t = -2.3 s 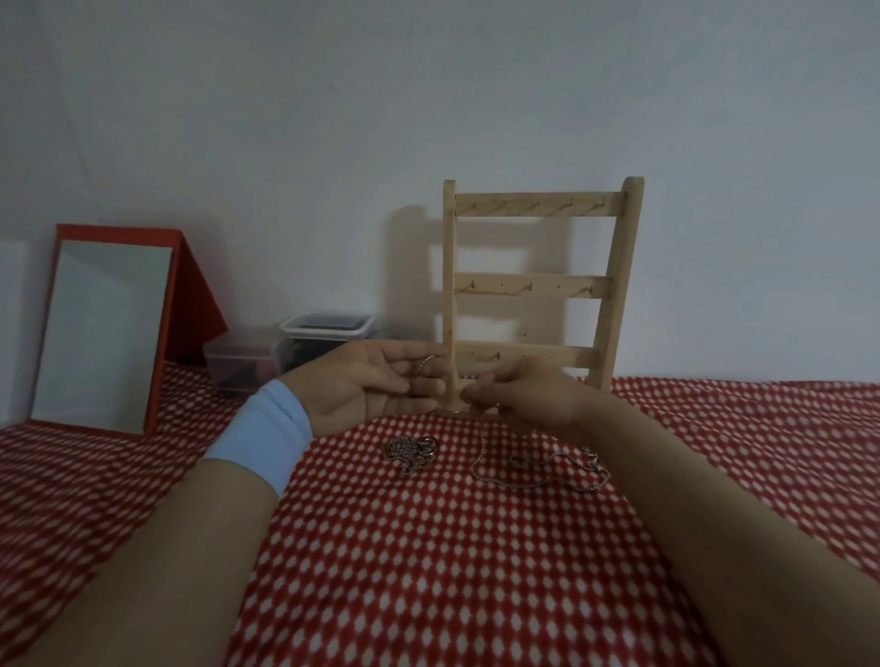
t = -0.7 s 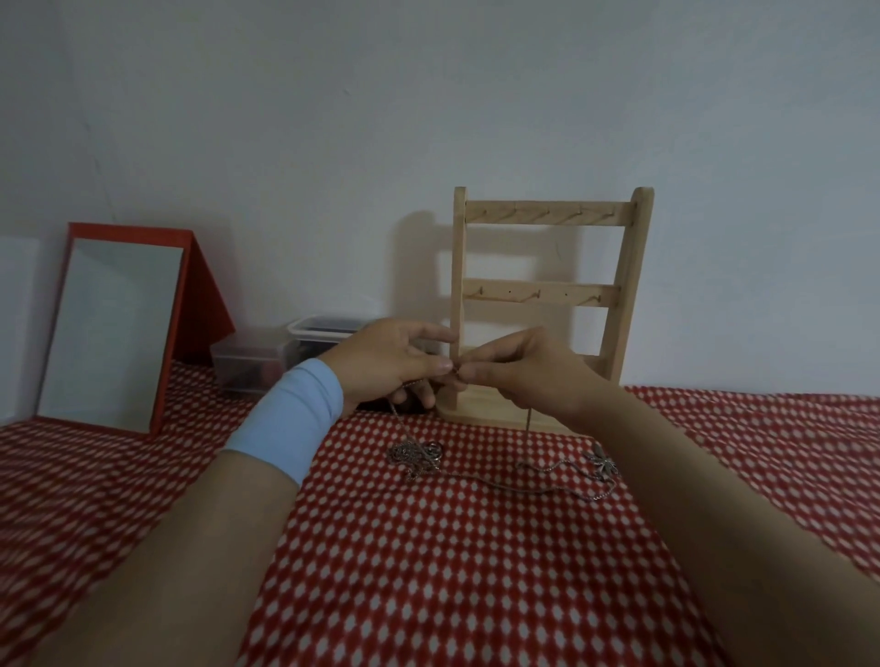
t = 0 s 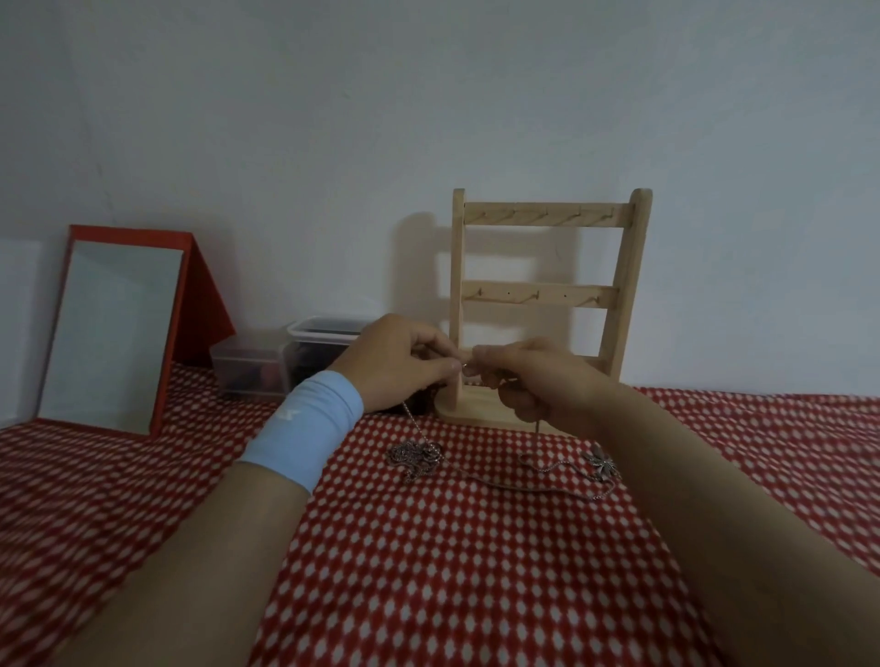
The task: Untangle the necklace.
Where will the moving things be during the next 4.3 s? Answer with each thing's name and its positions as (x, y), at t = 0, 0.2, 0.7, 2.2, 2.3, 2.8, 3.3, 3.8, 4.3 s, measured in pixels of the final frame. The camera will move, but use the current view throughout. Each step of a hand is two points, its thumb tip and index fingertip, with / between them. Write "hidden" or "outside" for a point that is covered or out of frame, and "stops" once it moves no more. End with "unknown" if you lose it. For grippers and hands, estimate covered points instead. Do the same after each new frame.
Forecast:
right hand: (474, 354)/(464, 380) (470, 359)/(467, 381) (476, 354)/(470, 375) (474, 359)/(479, 379) (475, 360)/(481, 375) (481, 352)/(471, 369) (485, 354)/(479, 354) (480, 353)/(479, 345) (478, 358)/(474, 347)

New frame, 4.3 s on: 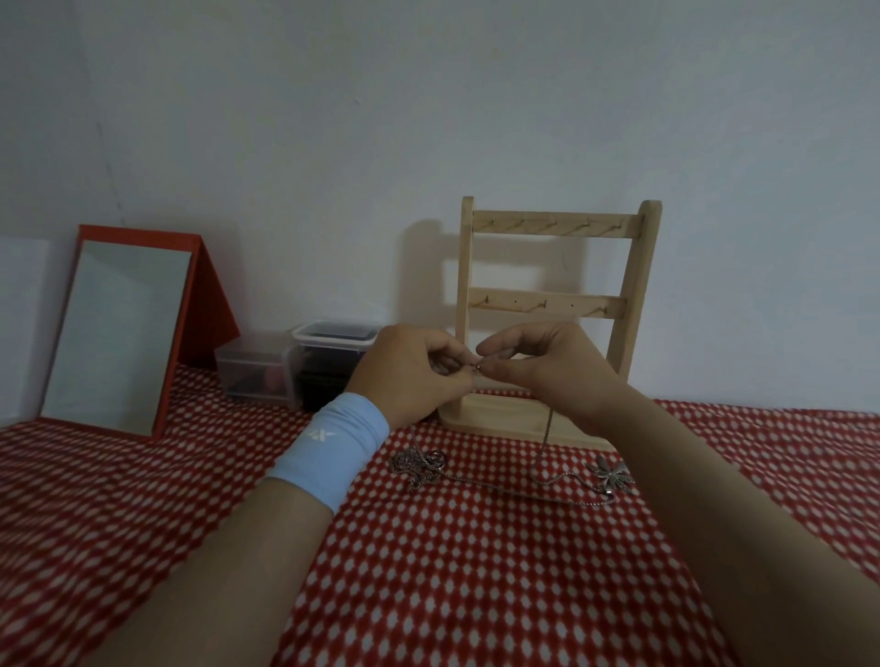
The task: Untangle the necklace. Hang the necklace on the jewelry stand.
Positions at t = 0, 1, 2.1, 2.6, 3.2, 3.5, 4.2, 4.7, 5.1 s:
silver leaf pendant necklace: (542, 477) (554, 475) (544, 430) (596, 289) (602, 286) (597, 286) (597, 350) (591, 317) (591, 340)
left hand: (477, 375)/(482, 364) (446, 332)/(437, 363) (525, 257)/(556, 247) (510, 246)/(519, 247) (550, 193)/(551, 227) (552, 193)/(553, 222) (557, 277)/(565, 283) (565, 320)/(548, 349) (558, 414)/(560, 423)
right hand: (484, 366)/(481, 355) (496, 354)/(496, 365) (535, 256)/(519, 253) (638, 234)/(667, 253) (622, 228)/(623, 247) (648, 198)/(636, 223) (599, 306)/(595, 309) (571, 353)/(564, 363) (563, 391)/(560, 384)

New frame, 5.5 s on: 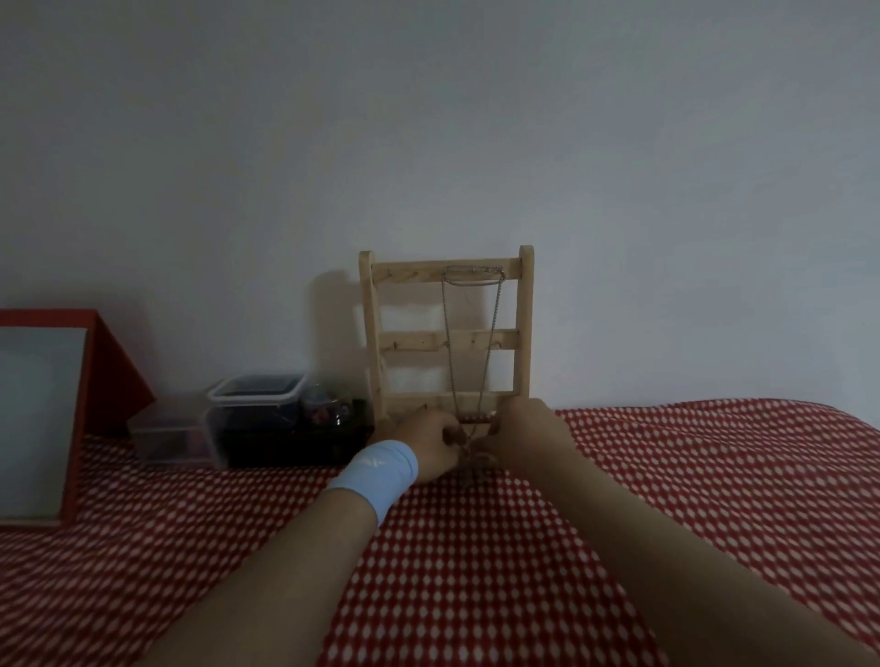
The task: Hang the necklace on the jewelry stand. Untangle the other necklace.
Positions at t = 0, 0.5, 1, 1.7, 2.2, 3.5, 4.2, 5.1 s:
silver chain necklace with rings: (353, 508) (355, 506) (349, 496) (384, 468) (381, 468) (377, 476) (385, 470) (384, 462)
left hand: (469, 453)/(468, 448) (348, 513)/(337, 518) (351, 480)/(354, 475) (384, 423)/(389, 436) (386, 413)/(394, 427) (381, 424)/(395, 432) (382, 415)/(387, 411) (403, 416)/(397, 405)
right hand: (479, 438)/(496, 436) (363, 499)/(351, 497) (356, 444)/(353, 452) (407, 417)/(396, 427) (394, 421)/(390, 438) (398, 427)/(391, 446) (394, 434)/(384, 441) (394, 428)/(378, 419)

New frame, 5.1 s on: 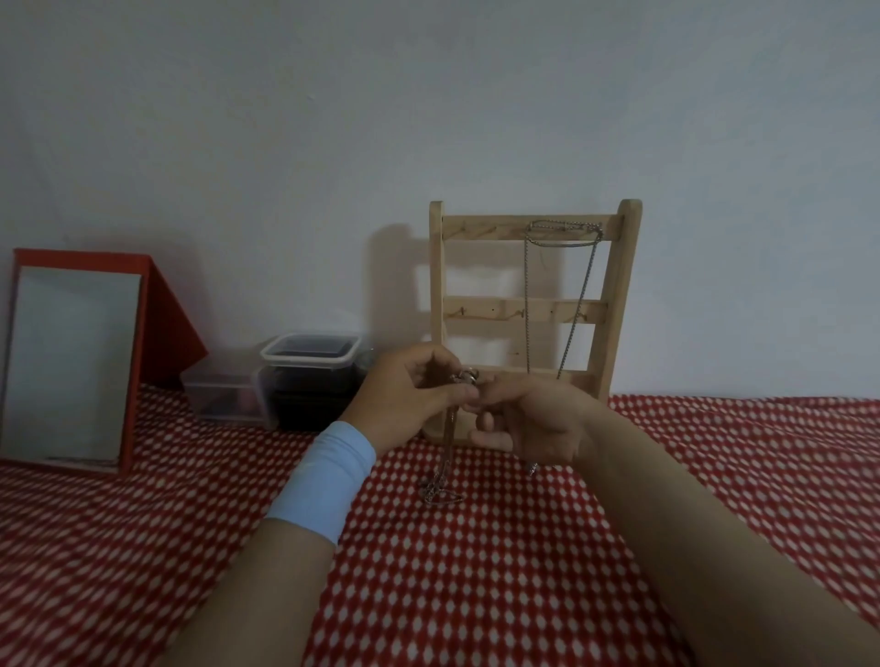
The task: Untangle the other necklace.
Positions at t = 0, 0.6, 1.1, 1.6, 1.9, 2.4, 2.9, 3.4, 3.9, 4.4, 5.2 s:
silver chain necklace with rings: (448, 440) (449, 444) (450, 433) (454, 439) (445, 429) (457, 442) (454, 447) (419, 451) (427, 426) (408, 446) (421, 464)
left hand: (474, 392)/(469, 380) (443, 395)/(453, 402) (462, 389)/(469, 393) (463, 381)/(474, 390) (448, 365)/(460, 377) (461, 404)/(463, 387) (452, 418)/(460, 431) (448, 398)/(443, 423) (433, 422)/(422, 433) (414, 425)/(406, 432) (414, 491)/(420, 471)
right hand: (462, 404)/(444, 393) (486, 354)/(478, 368) (487, 343)/(480, 363) (477, 355)/(463, 370) (470, 385)/(458, 382) (464, 398)/(463, 404) (474, 358)/(474, 397) (458, 419)/(460, 433) (455, 392)/(454, 417) (466, 443)/(469, 432) (424, 471)/(426, 452)

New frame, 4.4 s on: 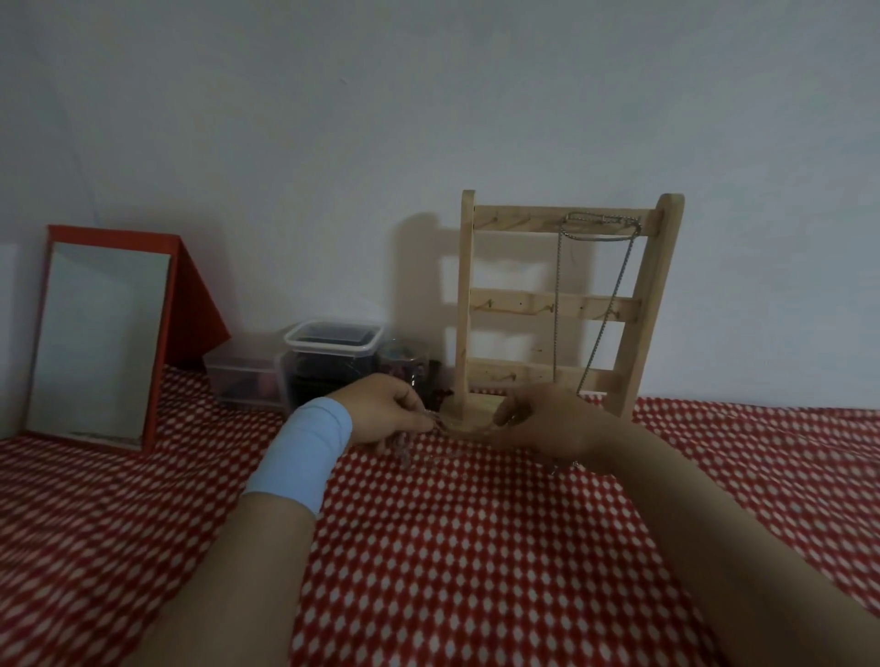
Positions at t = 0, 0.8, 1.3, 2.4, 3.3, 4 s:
silver chain necklace with rings: (429, 437) (441, 456) (447, 436) (467, 530) (466, 542) (466, 525)
left hand: (437, 417)/(427, 423) (434, 483)/(439, 464) (450, 390)/(452, 410) (440, 436)/(443, 445) (458, 484)/(454, 478) (475, 455)/(465, 441)
right hand: (488, 437)/(491, 427) (445, 464)/(446, 445) (445, 423)/(454, 432) (483, 456)/(466, 461) (468, 464)/(452, 461) (459, 417)/(463, 446)

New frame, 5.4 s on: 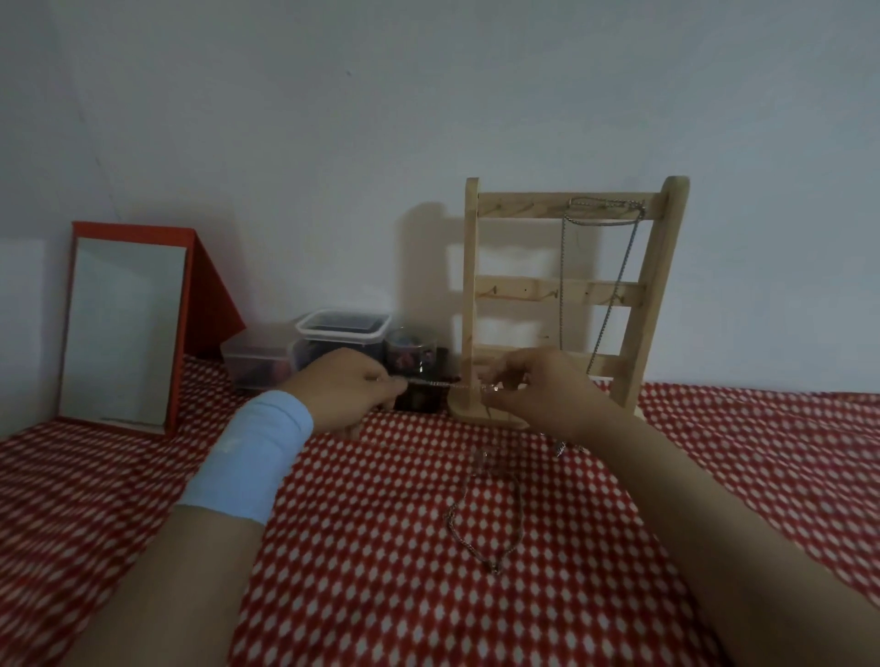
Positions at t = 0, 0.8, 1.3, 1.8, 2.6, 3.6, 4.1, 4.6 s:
silver chain necklace with rings: (481, 468) (476, 469) (468, 487) (468, 501) (465, 473) (401, 475) (426, 521) (430, 532)
left hand: (406, 380)/(388, 408) (361, 392)/(361, 420) (390, 419)/(411, 415) (422, 433)/(422, 444) (402, 424)/(403, 438) (409, 380)/(408, 387) (404, 464)/(396, 493) (391, 486)/(395, 480)
right hand: (481, 390)/(483, 389) (489, 396)/(475, 386) (457, 435)/(445, 433) (427, 448)/(432, 439) (439, 407)/(438, 400) (457, 400)/(453, 388) (454, 487)/(439, 512) (405, 483)/(400, 471)

